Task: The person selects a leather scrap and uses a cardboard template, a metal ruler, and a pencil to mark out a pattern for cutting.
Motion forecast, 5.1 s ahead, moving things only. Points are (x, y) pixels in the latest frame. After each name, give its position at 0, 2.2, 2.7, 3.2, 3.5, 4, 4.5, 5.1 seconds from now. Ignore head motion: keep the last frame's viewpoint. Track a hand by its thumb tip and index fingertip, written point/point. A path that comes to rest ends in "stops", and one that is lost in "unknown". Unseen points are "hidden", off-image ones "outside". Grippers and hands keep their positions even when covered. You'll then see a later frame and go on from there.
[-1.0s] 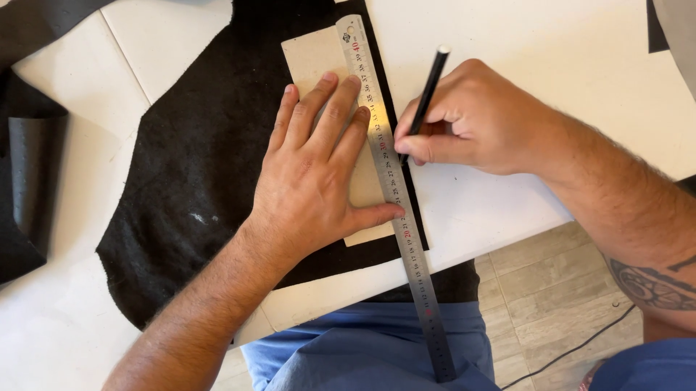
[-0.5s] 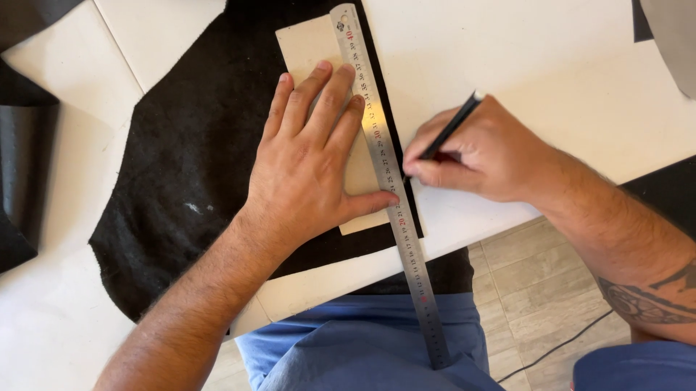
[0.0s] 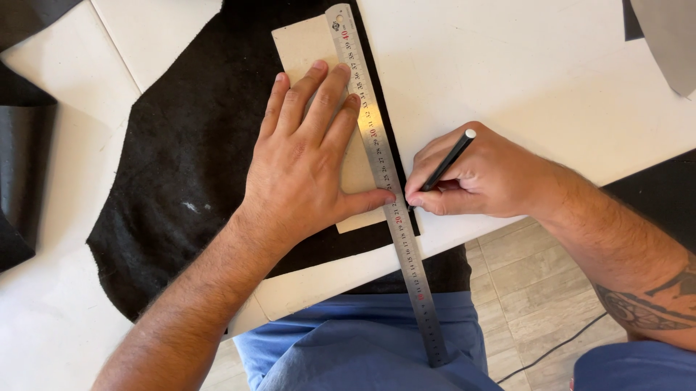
long metal ruler: (389, 188) (388, 185) (384, 187) (387, 203) (384, 209) (387, 207) outside (470, 173)
black pen with white end: (443, 168) hidden hidden hidden (487, 285) (455, 314) (683, 311) (596, 154)
left hand: (395, 199)/(354, 100) (399, 202)/(352, 105) (395, 193)/(350, 105) (367, 169)/(347, 111) (361, 167)/(344, 107) (359, 166)/(340, 112) (339, 167)/(340, 126) (340, 175)/(340, 131)

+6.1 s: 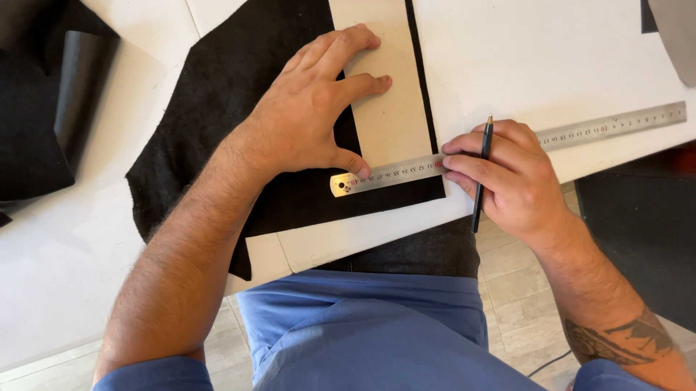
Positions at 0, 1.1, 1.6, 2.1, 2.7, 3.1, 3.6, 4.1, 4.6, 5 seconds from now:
black pen with white end: (482, 174) (486, 171) (488, 170) (488, 171) (490, 172) (489, 174) (491, 175) (489, 174) (574, 187) (521, 188)
left hand: (368, 181)/(383, 84) (363, 185)/(385, 82) (364, 184)/(384, 86) (375, 183)/(387, 165) (371, 185)/(389, 172) stops
right hand: (441, 170)/(448, 164) (444, 169)/(453, 164) (444, 168)/(457, 168) (443, 166)/(457, 167) (443, 168)/(458, 168) (444, 167)/(459, 168) (443, 168)/(459, 169) (443, 169)/(458, 168) (525, 171)/(501, 138) (461, 180)/(462, 178)

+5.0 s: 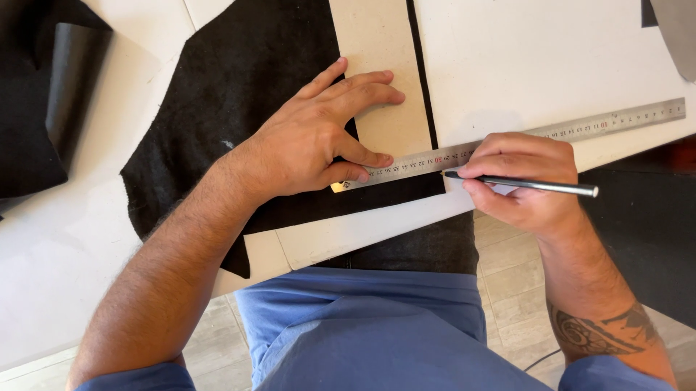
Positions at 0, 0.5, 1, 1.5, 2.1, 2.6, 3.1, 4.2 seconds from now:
black pen with white end: (522, 184) (515, 183) (510, 193) (473, 202) (474, 199) (439, 205) (453, 203) (448, 84)
right hand: (461, 175)/(463, 174) (459, 174)/(457, 173) (456, 182)/(454, 179) (429, 195)/(425, 185) (420, 193)/(417, 187) (399, 205)/(390, 195) (404, 199)/(399, 190) (423, 91)/(412, 56)

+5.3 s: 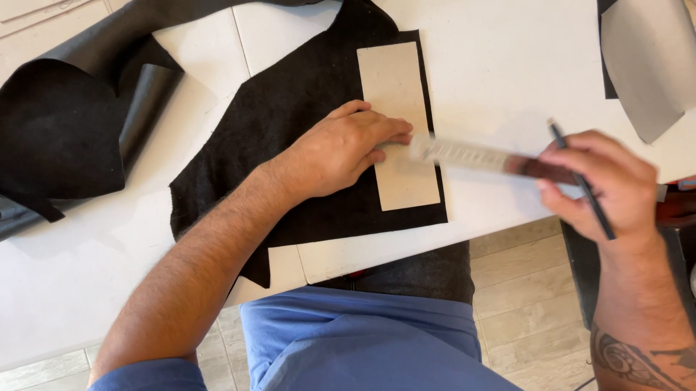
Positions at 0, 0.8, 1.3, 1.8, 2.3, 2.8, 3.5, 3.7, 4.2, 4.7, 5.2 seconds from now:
long metal ruler: (522, 166) (460, 59) (466, 26) (474, 35) (470, 34) (481, 25) (480, 18) (481, 18) (478, 21) stops
black pen with white end: (581, 179) (475, 73) (482, 41) (490, 45) (475, 39) (477, 47) stops
left hand: (383, 156)/(409, 130) (391, 196)/(402, 139) (410, 134)/(400, 121) (410, 115)/(405, 114) (404, 108)/(406, 90) (408, 95)/(405, 76) (403, 96)/(405, 79) (403, 96)/(405, 81) (409, 136)/(403, 97) (411, 155)/(403, 99) (393, 103)/(404, 91)
right hand: (537, 174)/(545, 153) (442, 73)/(439, 55) (457, 41)/(456, 30) (466, 47)/(464, 36) (448, 37)/(451, 35) (455, 40)/(454, 42) (447, 38)/(451, 33) stops

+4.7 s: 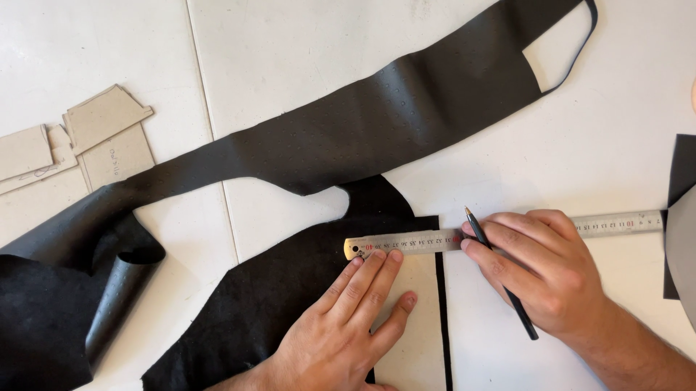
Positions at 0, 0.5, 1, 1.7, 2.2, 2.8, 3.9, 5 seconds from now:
black pen with white end: (500, 274) (501, 274) (506, 272) (505, 272) (506, 272) (505, 271) (521, 223) (482, 219)
left hand: (410, 388)/(408, 296) (394, 326)/(410, 295) (409, 306)/(411, 293) (411, 304)/(412, 292) (409, 306)/(412, 292) (412, 304)/(410, 293) (413, 302)/(410, 290) (405, 308)/(407, 292)
right hand: (466, 238)/(472, 250) (468, 242)/(471, 249) (469, 242)/(472, 248) (468, 241)/(473, 248) (468, 243)/(474, 249) (470, 243)/(473, 247) (475, 218)/(472, 229) (433, 220)/(435, 231)

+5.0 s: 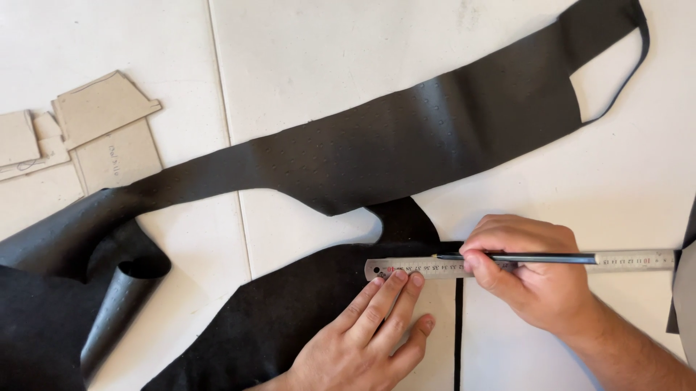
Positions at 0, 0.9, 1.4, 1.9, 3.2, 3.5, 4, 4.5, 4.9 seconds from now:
long metal ruler: (522, 265) (519, 264) (520, 265) (518, 265) (514, 270) (516, 254) outside outside outside
black pen with white end: (515, 257) (472, 272) (470, 267) (503, 263) (581, 275) (601, 282) outside outside outside
left hand: (423, 336)/(424, 319) (422, 334)/(423, 319) (417, 341)/(424, 317) outside/(424, 317) outside/(423, 316) outside/(419, 317) outside/(418, 313) outside/(416, 315) outside/(416, 315)
right hand: (464, 254)/(461, 262) (425, 267)/(424, 265) (423, 266)/(423, 265) (451, 261)/(446, 262) (533, 274)/(545, 250) (559, 277)/(561, 255) outside outside outside

